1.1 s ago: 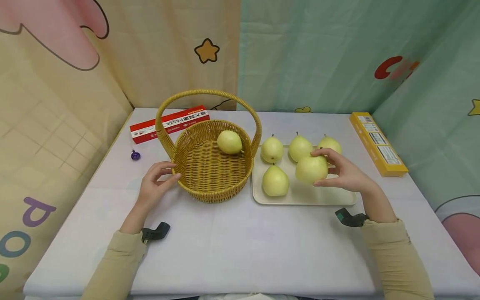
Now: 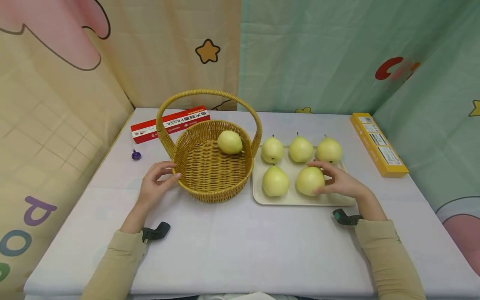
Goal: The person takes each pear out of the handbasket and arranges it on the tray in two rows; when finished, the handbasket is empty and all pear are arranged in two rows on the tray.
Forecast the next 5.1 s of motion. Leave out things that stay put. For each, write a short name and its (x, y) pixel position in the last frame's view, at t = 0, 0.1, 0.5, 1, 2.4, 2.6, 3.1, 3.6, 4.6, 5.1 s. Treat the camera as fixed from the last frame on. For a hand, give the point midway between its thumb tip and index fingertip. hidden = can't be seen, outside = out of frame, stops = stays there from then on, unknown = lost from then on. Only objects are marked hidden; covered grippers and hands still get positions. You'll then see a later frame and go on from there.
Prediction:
right hand: (311, 178) (311, 178) (312, 177) (312, 177) (310, 177) (310, 177) (312, 176) (325, 157) (217, 131) (198, 128)

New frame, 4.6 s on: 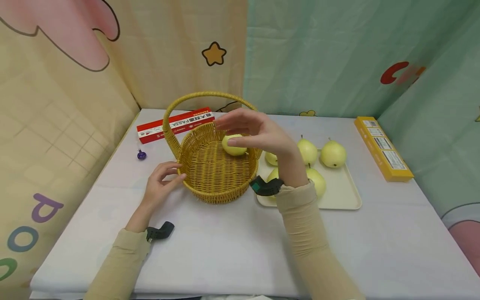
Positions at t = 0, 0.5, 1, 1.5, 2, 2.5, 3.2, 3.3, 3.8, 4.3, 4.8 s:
yellow-green pear: (235, 144) (235, 144) (235, 144) (235, 144) (235, 144) (235, 144) (233, 143) (233, 143) (231, 143) (230, 144) (225, 146)
right hand: (223, 132) (204, 129) (207, 119) (212, 121) (213, 126) (214, 129) (214, 135) (214, 136) (214, 138) (221, 139) (217, 142)

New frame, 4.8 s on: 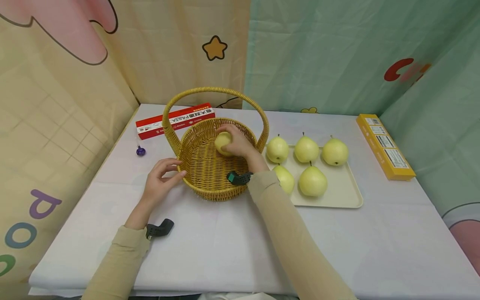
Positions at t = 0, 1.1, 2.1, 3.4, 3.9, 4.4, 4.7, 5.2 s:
yellow-green pear: (226, 143) (222, 149) (221, 149) (343, 146) (356, 155) (358, 158) (356, 160) (352, 165)
right hand: (217, 139) (212, 148) (213, 147) (348, 141) (357, 144) (361, 147) (359, 149) (355, 156)

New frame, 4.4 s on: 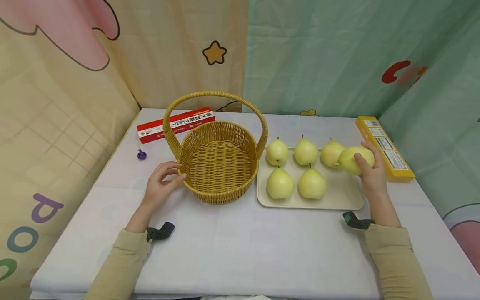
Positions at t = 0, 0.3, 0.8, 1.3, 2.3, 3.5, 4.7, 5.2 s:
yellow-green pear: (356, 160) (354, 162) (351, 167) (350, 174) (350, 177) (346, 183) stops
right hand: (359, 148) (357, 150) (354, 158) (350, 166) (347, 169) (348, 174) stops

